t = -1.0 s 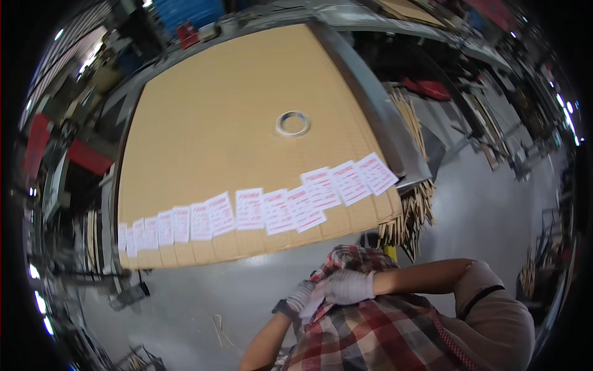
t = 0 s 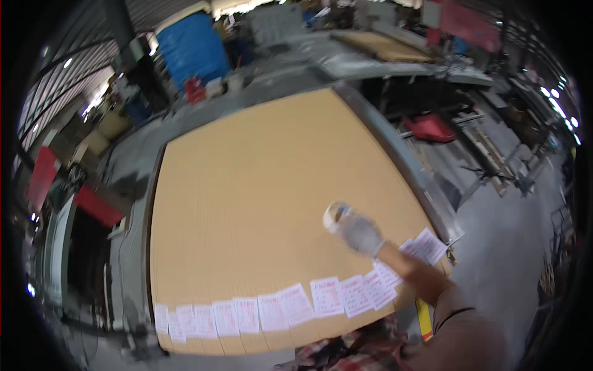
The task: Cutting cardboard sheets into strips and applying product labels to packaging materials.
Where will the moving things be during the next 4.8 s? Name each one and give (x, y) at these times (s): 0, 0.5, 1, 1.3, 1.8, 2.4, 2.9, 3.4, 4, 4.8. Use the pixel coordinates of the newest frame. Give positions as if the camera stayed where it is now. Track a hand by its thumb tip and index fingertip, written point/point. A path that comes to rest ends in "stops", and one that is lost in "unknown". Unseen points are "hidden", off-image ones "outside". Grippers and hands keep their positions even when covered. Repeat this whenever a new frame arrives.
roll of tape: (337, 217) outside hidden hidden hidden outside hidden hidden outside (166, 360)
bundle of cardboard strips: (158, 250) (158, 250) (158, 250) (158, 250) (158, 250) (158, 250) (160, 265) (162, 281) (153, 312) (164, 326)
white label with red print: (161, 318) (161, 318) (161, 318) (161, 318) (161, 318) (161, 318) (162, 318) (167, 327) (165, 365) (178, 369)
left hand: outside/(309, 358) outside outside outside (199, 369)/(212, 370) (159, 323)/(166, 323) (167, 323)/(169, 316) (171, 332)/(173, 323) outside/(165, 367) (176, 359)/(190, 366)
right hand: (343, 232)/(342, 227) outside unknown

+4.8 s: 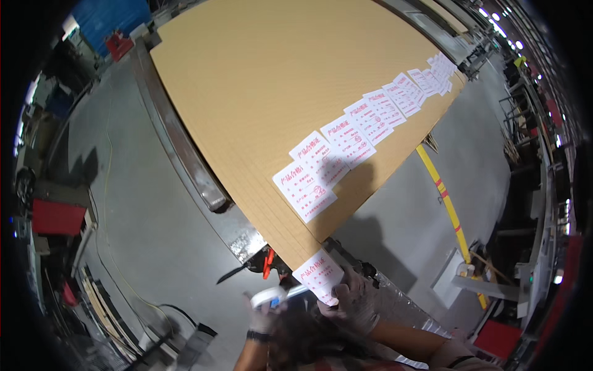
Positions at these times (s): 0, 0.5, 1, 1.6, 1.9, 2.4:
roll of tape: (268, 298) (337, 252) (350, 260) (343, 245) (275, 305) (343, 257)
bundle of cardboard strips: (259, 211) (243, 193) (276, 236) (280, 242) (270, 223) (283, 237)
white label with red print: (320, 275) (316, 272) (418, 359) (415, 355) (416, 357) (418, 359)
left hand: (280, 280)/(299, 279) (308, 267)/(291, 256) (314, 289)/(298, 281) (313, 275)/(317, 268) (283, 291)/(305, 297) (309, 271)/(292, 262)
right hand: (322, 299)/(336, 283) (342, 273)/(337, 259) (325, 283)/(333, 265) (336, 258)/(338, 247) (326, 292)/(335, 276) (345, 267)/(342, 262)

